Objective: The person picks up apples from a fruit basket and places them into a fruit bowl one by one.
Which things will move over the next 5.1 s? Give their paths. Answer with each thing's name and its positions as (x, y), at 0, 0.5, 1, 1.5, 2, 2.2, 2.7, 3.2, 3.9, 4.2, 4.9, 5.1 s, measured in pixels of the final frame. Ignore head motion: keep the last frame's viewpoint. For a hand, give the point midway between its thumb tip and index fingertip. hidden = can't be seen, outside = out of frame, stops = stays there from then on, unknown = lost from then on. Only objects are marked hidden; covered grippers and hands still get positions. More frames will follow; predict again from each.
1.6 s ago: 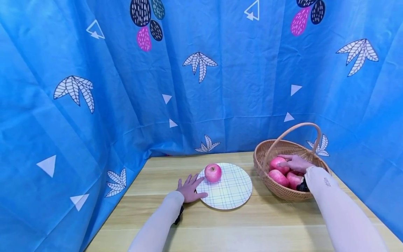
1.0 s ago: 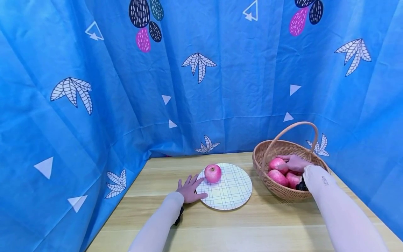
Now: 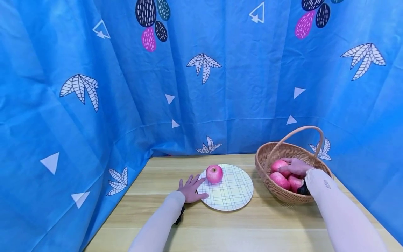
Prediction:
red apple: (281, 168) (282, 166) (284, 165) (288, 164) (291, 163) (291, 163) (293, 163) (294, 163) (295, 162) (295, 163) (291, 164) (289, 165)
right hand: (276, 165) (277, 164) (279, 162) (283, 161) (286, 159) (287, 158) (289, 158) (291, 159) (293, 159) (292, 159) (288, 161) (285, 161)

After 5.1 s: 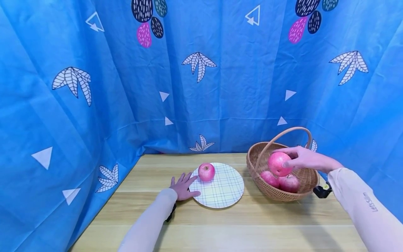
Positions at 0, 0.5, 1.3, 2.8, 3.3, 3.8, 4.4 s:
red apple: (280, 164) (276, 166) (259, 169) (228, 160) (228, 158) (228, 160) (227, 162)
right hand: (276, 160) (272, 163) (255, 165) (224, 157) (223, 154) (223, 156) (222, 159)

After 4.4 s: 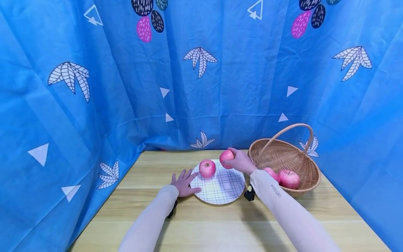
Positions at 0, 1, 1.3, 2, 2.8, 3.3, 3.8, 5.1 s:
red apple: (228, 159) (227, 165) (226, 165) stops
right hand: (223, 155) (222, 163) (221, 164) (220, 162) (220, 164) (221, 164) (221, 164) (225, 166)

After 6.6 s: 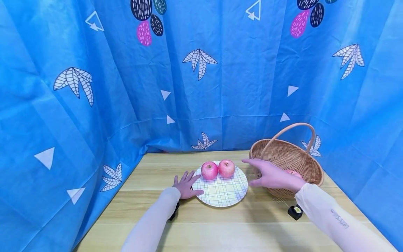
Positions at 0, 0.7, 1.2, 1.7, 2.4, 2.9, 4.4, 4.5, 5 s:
right hand: (243, 172) (253, 172) (259, 168) (266, 164) (272, 159) (275, 158) (270, 170) stops

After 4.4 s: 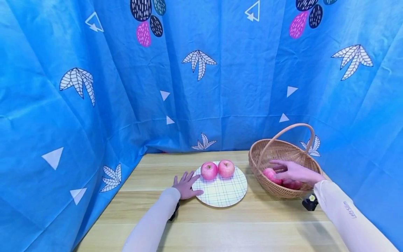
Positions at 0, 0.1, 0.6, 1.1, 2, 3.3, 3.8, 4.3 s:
red apple: (271, 176) (271, 176) (271, 176) (271, 173) (269, 171) (268, 170) (268, 168) (272, 168)
right hand: (269, 169) (269, 170) (267, 171) (265, 172) (261, 174) (261, 172) (261, 170) (264, 167)

